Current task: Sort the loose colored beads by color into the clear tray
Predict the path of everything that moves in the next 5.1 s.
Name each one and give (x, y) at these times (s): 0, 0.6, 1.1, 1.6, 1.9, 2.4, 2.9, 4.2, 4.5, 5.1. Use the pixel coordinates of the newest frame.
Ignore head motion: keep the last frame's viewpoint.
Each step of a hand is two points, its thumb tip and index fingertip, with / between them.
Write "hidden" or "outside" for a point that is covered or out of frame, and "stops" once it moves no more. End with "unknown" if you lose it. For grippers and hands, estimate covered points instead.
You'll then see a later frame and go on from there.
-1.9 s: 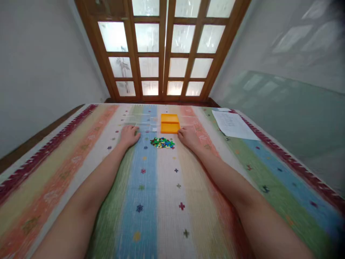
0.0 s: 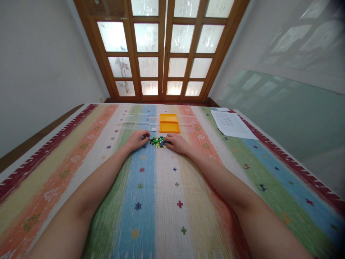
green bead: hidden hidden hidden hidden (148, 135) (134, 125) (123, 125) (125, 128) (125, 128) hidden
blue bead: hidden hidden hidden hidden (167, 140) (170, 138) (169, 137) (175, 130) (187, 125) (182, 128)
left hand: (148, 138)/(149, 138) (149, 139)/(151, 138) (150, 139)/(152, 138) (149, 138)/(151, 137) (148, 137)/(150, 135) (134, 127)/(136, 126) (122, 123)/(123, 124) (127, 129)/(127, 126) (128, 129)/(128, 126) (130, 129)/(132, 126)
right hand: (165, 143)/(163, 143) (167, 139)/(162, 138) (170, 143)/(168, 143) (170, 145)/(168, 146) (168, 143)/(167, 144) (171, 140)/(170, 140) (171, 139)/(168, 140) (177, 132)/(174, 132) (188, 126)/(185, 125) (186, 126)/(183, 125)

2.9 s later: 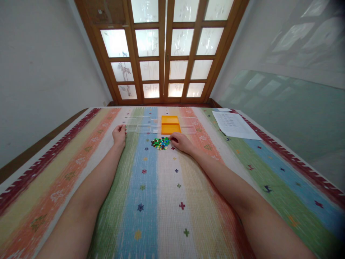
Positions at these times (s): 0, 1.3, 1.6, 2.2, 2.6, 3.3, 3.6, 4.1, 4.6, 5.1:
blue bead: (171, 139) (176, 132) (188, 126) (184, 130) hidden hidden hidden hidden hidden hidden
green bead: hidden hidden hidden hidden hidden hidden hidden (152, 138) (134, 128) (130, 127)
left hand: (125, 126)/(125, 127) (130, 132)/(130, 128) (130, 132)/(130, 129) (133, 131)/(134, 128) (154, 142)/(157, 143) (156, 143)/(157, 144) (157, 144)/(158, 144) (152, 140)/(153, 139) (135, 130)/(137, 129) (129, 129)/(131, 126)
right hand: (173, 141)/(170, 142) (179, 134)/(176, 134) (190, 128)/(187, 127) (188, 128)/(185, 127) (182, 133)/(178, 132) (171, 140)/(168, 140) (170, 141)/(167, 141) stops

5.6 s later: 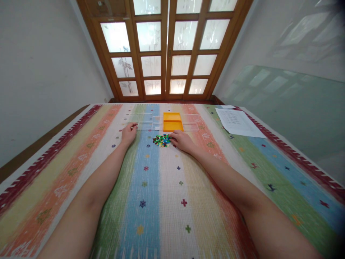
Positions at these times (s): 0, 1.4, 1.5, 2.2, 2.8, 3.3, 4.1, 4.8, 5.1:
blue bead: (170, 137) (191, 125) (188, 125) hidden hidden hidden hidden hidden hidden
black bead: hidden hidden hidden (156, 138) (150, 130) (143, 125) stops
left hand: (136, 127)/(138, 125) (154, 139)/(157, 139) (154, 140)/(157, 139) (156, 141)/(157, 141) (149, 133)/(151, 131) (143, 129)/(142, 122) (156, 140)/(157, 141) stops
right hand: (170, 140)/(168, 138) (194, 124)/(192, 122) (194, 124)/(192, 121) (188, 125)/(186, 125) (186, 128)/(183, 126) (185, 128)/(182, 127) (181, 131)/(178, 130) stops

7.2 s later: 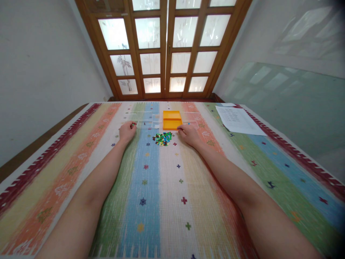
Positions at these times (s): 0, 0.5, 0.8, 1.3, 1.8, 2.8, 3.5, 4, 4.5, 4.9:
black bead: hidden hidden (153, 135) (148, 128) (141, 125) hidden hidden hidden hidden hidden
left hand: (134, 127)/(136, 125) (152, 138)/(155, 138) (153, 138)/(154, 138) (147, 131)/(150, 131) (139, 127)/(142, 125) (147, 130)/(150, 128) (150, 132)/(153, 131) stops
right hand: (180, 130)/(177, 130) (179, 131)/(176, 130) (180, 131)/(176, 130) (180, 131)/(176, 130) (180, 131)/(176, 131) (173, 136)/(169, 134) (173, 136)/(169, 136) (174, 136)/(170, 136) stops

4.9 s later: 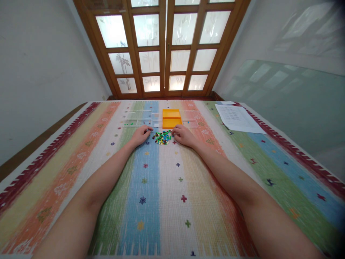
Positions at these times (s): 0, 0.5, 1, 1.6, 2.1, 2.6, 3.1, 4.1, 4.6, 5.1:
blue bead: (172, 132) (175, 128) (189, 120) hidden hidden hidden hidden hidden hidden hidden
left hand: (150, 132)/(153, 131) (150, 132)/(153, 131) (150, 132)/(153, 131) (167, 139)/(170, 138) (175, 148)/(177, 144) (176, 147)/(178, 144) (176, 149)/(178, 143) (125, 121)/(129, 119) (143, 126)/(146, 125) (161, 138)/(163, 138)
right hand: (175, 135)/(172, 136) (177, 130)/(174, 130) (190, 121)/(187, 120) (186, 123)/(182, 122) (183, 124)/(179, 124) (183, 125)/(179, 125) (183, 125)/(179, 125) (183, 126)/(179, 126) (182, 127)/(178, 126) (180, 127)/(177, 127)

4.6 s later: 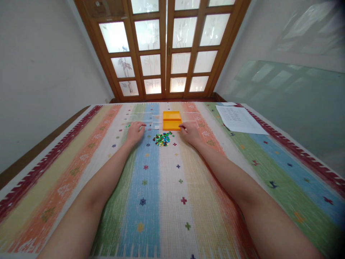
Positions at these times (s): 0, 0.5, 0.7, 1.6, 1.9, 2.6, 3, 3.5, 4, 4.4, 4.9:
green bead: hidden hidden hidden (161, 137) (162, 137) (150, 127) (129, 123) hidden hidden hidden hidden
left hand: (144, 128)/(147, 127) (162, 140)/(163, 140) (161, 139)/(163, 139) (161, 139)/(162, 140) (161, 140)/(163, 141) (148, 129)/(150, 127) (130, 124)/(129, 122) (126, 124)/(128, 123) (128, 125)/(130, 121) stops

